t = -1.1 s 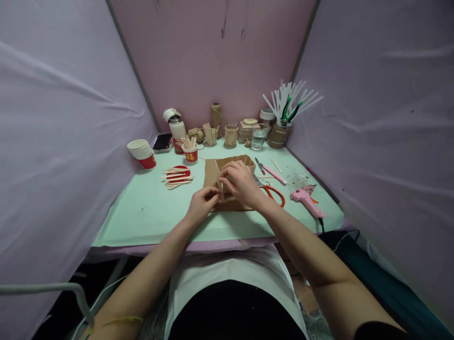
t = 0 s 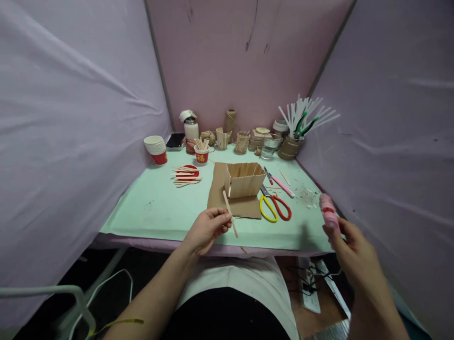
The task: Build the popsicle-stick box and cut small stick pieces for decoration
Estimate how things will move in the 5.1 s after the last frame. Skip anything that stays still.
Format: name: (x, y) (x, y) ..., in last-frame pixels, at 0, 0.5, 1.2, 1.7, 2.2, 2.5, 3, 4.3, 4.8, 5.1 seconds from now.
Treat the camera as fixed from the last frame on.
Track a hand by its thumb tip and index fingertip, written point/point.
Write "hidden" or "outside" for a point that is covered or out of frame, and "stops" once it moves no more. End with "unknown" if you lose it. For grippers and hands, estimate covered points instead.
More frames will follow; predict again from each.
wooden popsicle stick: (231, 213) (243, 234) (245, 239) (245, 238) (240, 233) (239, 232) (238, 230) (222, 202) (217, 203) (211, 208)
pink hot glue gun: (328, 212) (296, 240) (293, 239) (292, 239) (289, 240) (288, 241) (287, 242) (284, 248) stops
left hand: (234, 215)/(229, 218) (246, 235)/(241, 237) (248, 240)/(243, 241) (247, 239)/(242, 240) (243, 234)/(239, 237) (242, 234)/(238, 236) (240, 231)/(235, 233) (225, 205)/(222, 205) (220, 204)/(219, 206) (216, 208)/(213, 213)
right hand: (324, 224)/(321, 219) (300, 251)/(279, 247) (298, 251)/(283, 260) (297, 251)/(285, 263) (295, 253)/(286, 271) (294, 253)/(282, 266) (293, 254)/(283, 269) (292, 261)/(283, 280) (291, 261)/(286, 287) (293, 262)/(273, 271)

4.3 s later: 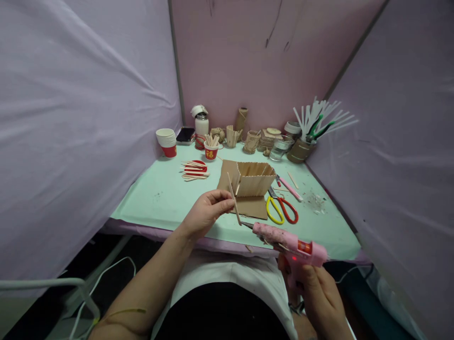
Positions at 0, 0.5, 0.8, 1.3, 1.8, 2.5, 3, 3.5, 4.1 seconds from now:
wooden popsicle stick: (233, 198) (229, 198) (223, 203) (220, 208) (221, 208) (221, 209) (234, 189) (238, 187) (238, 185)
pink hot glue gun: (294, 249) (292, 250) (292, 250) (288, 251) (286, 251) (281, 252) (323, 216) (321, 213) (326, 219)
left hand: (237, 201)/(233, 201) (233, 199)/(230, 202) (229, 203)/(225, 208) (228, 209)/(223, 213) (228, 208)/(223, 213) (228, 209)/(222, 214) (233, 191)/(232, 193) (233, 187)/(235, 190) (234, 188)/(236, 191)
right hand: (302, 262)/(290, 281) (301, 263)/(293, 288) (304, 264)/(280, 271) (302, 265)/(287, 287) (301, 263)/(290, 289) (294, 264)/(283, 284) (320, 219)/(326, 215) (315, 211)/(328, 206) (259, 178)/(258, 173)

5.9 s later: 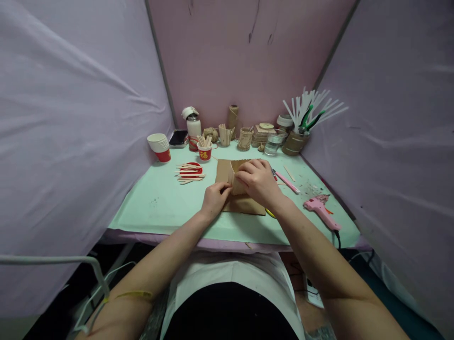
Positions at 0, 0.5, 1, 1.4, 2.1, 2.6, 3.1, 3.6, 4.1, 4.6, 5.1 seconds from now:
left hand: (230, 188)/(232, 188) (228, 181)/(233, 166) (231, 177)/(236, 171) (230, 177)/(237, 170) (231, 177)/(236, 170) (230, 193)/(229, 195) stops
right hand: (237, 177)/(237, 179) (239, 179)/(235, 177) (243, 180)/(235, 176) (243, 176)/(236, 171) (236, 172)/(236, 175) (236, 173)/(237, 177) (238, 172)/(236, 170) (266, 186)/(261, 181) (256, 188)/(256, 174) (251, 192)/(248, 177) (251, 194)/(249, 178)

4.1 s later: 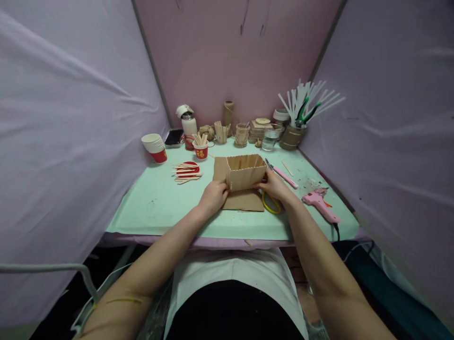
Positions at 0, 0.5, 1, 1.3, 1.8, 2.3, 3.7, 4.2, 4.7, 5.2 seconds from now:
left hand: (227, 189)/(229, 193) (227, 189)/(229, 192) (226, 189)/(228, 192) (226, 189)/(228, 192) (226, 189)/(226, 194) (226, 187)/(228, 192) (226, 177)/(226, 183) (227, 179)/(226, 186) (230, 193)/(222, 163) (232, 196)/(227, 171)
right hand: (253, 184)/(253, 171) (249, 189)/(246, 174) (249, 191)/(247, 175) (249, 191)/(246, 175) (249, 190)/(247, 175) (249, 190)/(246, 175) (249, 190)/(245, 173) (249, 190)/(245, 174) (250, 189)/(246, 173) (247, 180)/(250, 161)

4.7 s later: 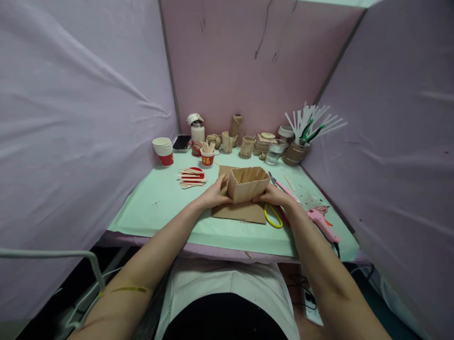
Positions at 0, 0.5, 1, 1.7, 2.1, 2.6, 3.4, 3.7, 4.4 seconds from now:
popsicle-stick box: (248, 184) (244, 187) (245, 187) (246, 187) (246, 187) (244, 189) (243, 197) stops
pink hot glue gun: (321, 222) (321, 222) (319, 214) (333, 212) (281, 233) (285, 226) (279, 225) (277, 224) (274, 221)
left hand: (234, 202)/(229, 172) (236, 206)/(233, 181) (237, 209)/(238, 167) (240, 196)/(250, 160) (251, 180)/(257, 168) (250, 169)/(249, 171) (261, 189)/(264, 186) (262, 188)/(267, 190) (262, 191)/(265, 191)
right hand: (254, 200)/(251, 184) (252, 191)/(255, 173) (310, 212)/(322, 206) (326, 218)/(323, 215) (282, 247)/(274, 232) (280, 240)/(272, 229) (276, 238)/(270, 226) (275, 236)/(268, 222) (274, 236)/(267, 221)

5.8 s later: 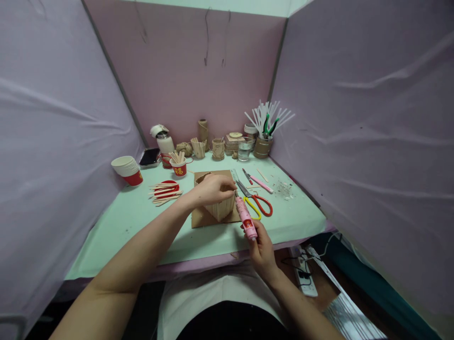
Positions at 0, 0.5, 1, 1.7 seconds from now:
pink hot glue gun: (246, 219) (246, 219) (246, 220) (273, 206)
right hand: (249, 233)/(244, 222) (249, 232)/(244, 222) (249, 232)/(244, 223) (273, 217)/(271, 208)

